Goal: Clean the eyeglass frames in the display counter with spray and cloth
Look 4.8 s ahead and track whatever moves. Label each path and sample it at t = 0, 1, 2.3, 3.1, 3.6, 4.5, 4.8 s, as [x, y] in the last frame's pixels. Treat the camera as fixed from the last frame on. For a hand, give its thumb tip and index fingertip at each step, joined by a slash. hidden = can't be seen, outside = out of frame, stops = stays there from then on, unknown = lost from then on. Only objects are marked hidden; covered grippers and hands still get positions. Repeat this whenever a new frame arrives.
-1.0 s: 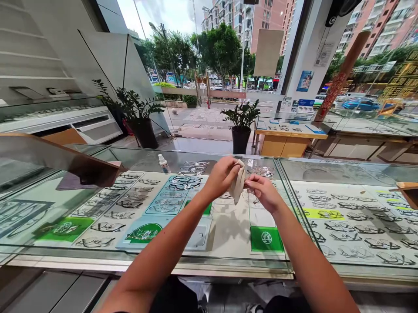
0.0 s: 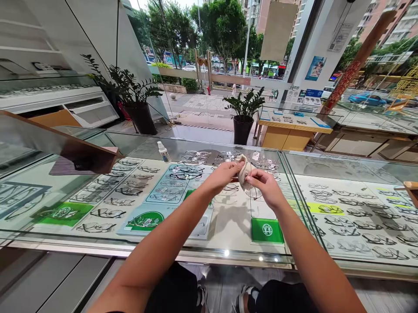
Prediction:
beige cleaning cloth: [244, 172] [249, 165] [251, 165] [243, 163] [242, 167] [238, 165] [236, 183]
thin metal eyeglasses with tag: [250, 178] [248, 177] [245, 178] [237, 170] [235, 169] [250, 166] [233, 171]
left hand: [247, 162]/[246, 175] [249, 163]/[249, 170] [247, 163]/[248, 168] [237, 155]/[238, 158] [238, 157]/[238, 161] [230, 152]/[235, 158] [239, 174]/[237, 181]
right hand: [247, 178]/[249, 181] [248, 178]/[249, 180] [247, 179]/[245, 174] [236, 176]/[235, 165] [235, 176]/[235, 169] [255, 177]/[256, 180] [247, 176]/[245, 185]

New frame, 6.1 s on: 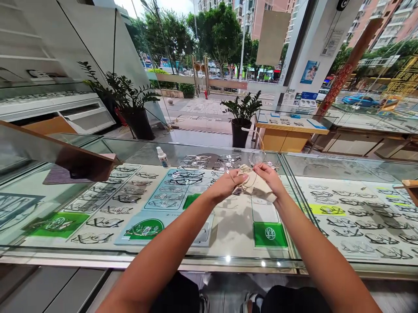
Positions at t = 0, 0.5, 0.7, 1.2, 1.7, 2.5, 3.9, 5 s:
beige cleaning cloth: [253, 183] [251, 184] [253, 183] [248, 182] [249, 181] [247, 181] [239, 173] [237, 173]
thin metal eyeglasses with tag: [248, 172] [248, 173] [249, 174] [246, 174] [245, 173] [244, 173] [240, 182] [240, 179]
left hand: [252, 177]/[251, 180] [252, 175]/[251, 180] [256, 184]/[252, 180] [254, 180]/[248, 179] [254, 180]/[248, 175] [251, 174]/[247, 177] [246, 180]/[242, 177] [241, 174]/[237, 174]
right hand: [255, 168]/[255, 171] [254, 168]/[255, 171] [254, 168]/[254, 171] [251, 169]/[252, 171] [252, 168]/[252, 170] [252, 167]/[252, 170] [241, 185]/[248, 187] [244, 181]/[248, 184]

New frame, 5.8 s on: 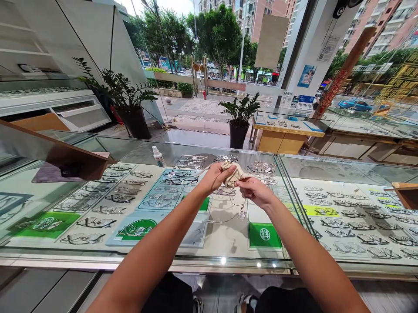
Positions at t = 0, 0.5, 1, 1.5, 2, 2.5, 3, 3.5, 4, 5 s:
beige cleaning cloth: [232, 173] [232, 172] [232, 173] [233, 182] [227, 214] [228, 177] [233, 176] [237, 179] [239, 178] [239, 181]
thin metal eyeglasses with tag: [234, 183] [234, 182] [233, 182] [249, 184] [238, 192] [243, 166] [241, 170] stops
left hand: [237, 169]/[235, 175] [238, 165]/[237, 173] [239, 167]/[238, 174] [230, 169]/[234, 175] [229, 199]/[233, 205] [235, 172]/[237, 174] [244, 179]/[237, 176] [244, 173]/[235, 178] [246, 178]/[240, 177] [242, 171]/[237, 177]
right hand: [236, 182]/[236, 186] [238, 179]/[237, 184] [237, 182]/[238, 185] [257, 187]/[258, 191] [252, 202]/[264, 213] [247, 162]/[247, 164] [241, 166]/[240, 171] [243, 168]/[241, 170] [245, 167]/[244, 168] [246, 168]/[245, 168]

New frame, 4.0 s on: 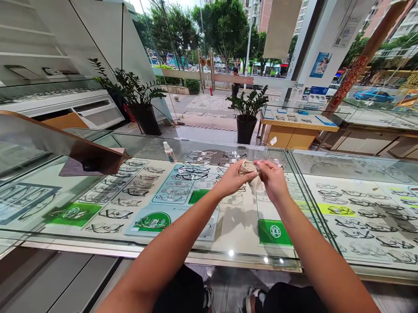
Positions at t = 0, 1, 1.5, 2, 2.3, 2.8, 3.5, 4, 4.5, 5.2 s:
beige cleaning cloth: [251, 173] [251, 176] [250, 174] [250, 171] [255, 171] [230, 166] [181, 165] [163, 179] [146, 191] [146, 191]
thin metal eyeglasses with tag: [253, 167] [252, 167] [252, 166] [253, 167] [257, 165] [269, 158] [262, 159] [253, 160] [245, 159] [251, 166]
left hand: [259, 173]/[251, 172] [254, 166]/[249, 172] [254, 164]/[248, 172] [260, 170]/[252, 169] [256, 163]/[254, 169] [241, 155]/[235, 163] [181, 142]/[181, 155] [176, 160]/[173, 149] [233, 161]/[235, 147] [246, 178]/[247, 161]
right hand: [257, 163]/[255, 164] [258, 163]/[256, 164] [257, 163]/[256, 163] [258, 162]/[256, 163] [265, 158]/[263, 161] [282, 152]/[280, 153] [273, 155]/[270, 155] [268, 160]/[264, 163] [259, 167]/[256, 169] [259, 168]/[257, 170]

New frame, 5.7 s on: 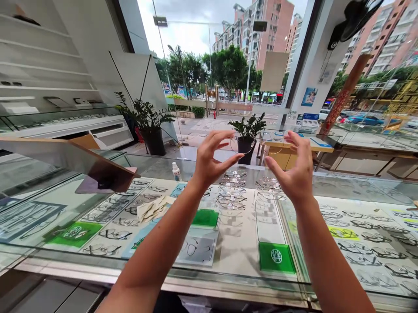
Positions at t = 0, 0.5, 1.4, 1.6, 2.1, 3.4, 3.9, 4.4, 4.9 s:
thin metal eyeglasses with tag: [257, 146] [261, 128] [260, 126] [260, 126] [260, 125] [265, 125] [268, 125] [268, 126] [264, 125]
left hand: [242, 158]/[236, 133] [244, 142]/[235, 112] [247, 138]/[235, 111] [248, 137]/[234, 111] [249, 140]/[231, 109] [251, 139]/[233, 110] [251, 138]/[236, 112] [249, 138]/[235, 111] [248, 140]/[227, 108]
right hand: [267, 159]/[286, 132] [270, 142]/[293, 116] [271, 142]/[297, 116] [271, 142]/[302, 118] [274, 140]/[298, 120] [274, 142]/[306, 119] [273, 144]/[308, 120] [274, 144]/[309, 119] [274, 142]/[302, 122]

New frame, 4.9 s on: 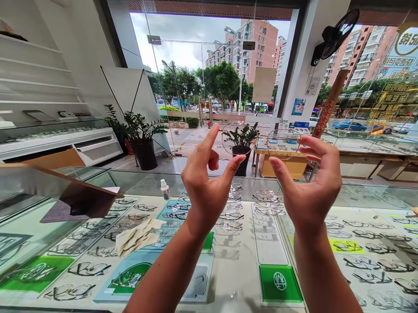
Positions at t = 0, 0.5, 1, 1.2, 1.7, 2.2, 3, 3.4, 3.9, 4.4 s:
thin metal eyeglasses with tag: [261, 143] [260, 144] [260, 148] [259, 146] [261, 143] [257, 144] [253, 145] [252, 146] [246, 195] [244, 199]
left hand: [243, 160]/[218, 126] [246, 160]/[224, 126] [248, 166]/[223, 131] [251, 169]/[224, 132] [250, 161]/[224, 129] [250, 155]/[233, 135] [247, 155]/[228, 138] [247, 157]/[218, 135] [239, 198]/[222, 183] [241, 204]/[227, 189]
right hand: [272, 161]/[302, 138] [274, 160]/[301, 137] [275, 161]/[302, 135] [275, 160]/[297, 135] [276, 159]/[303, 135] [271, 155]/[285, 142] [265, 158]/[279, 146] [273, 156]/[284, 142] [267, 189]/[263, 189] [261, 196]/[258, 197]

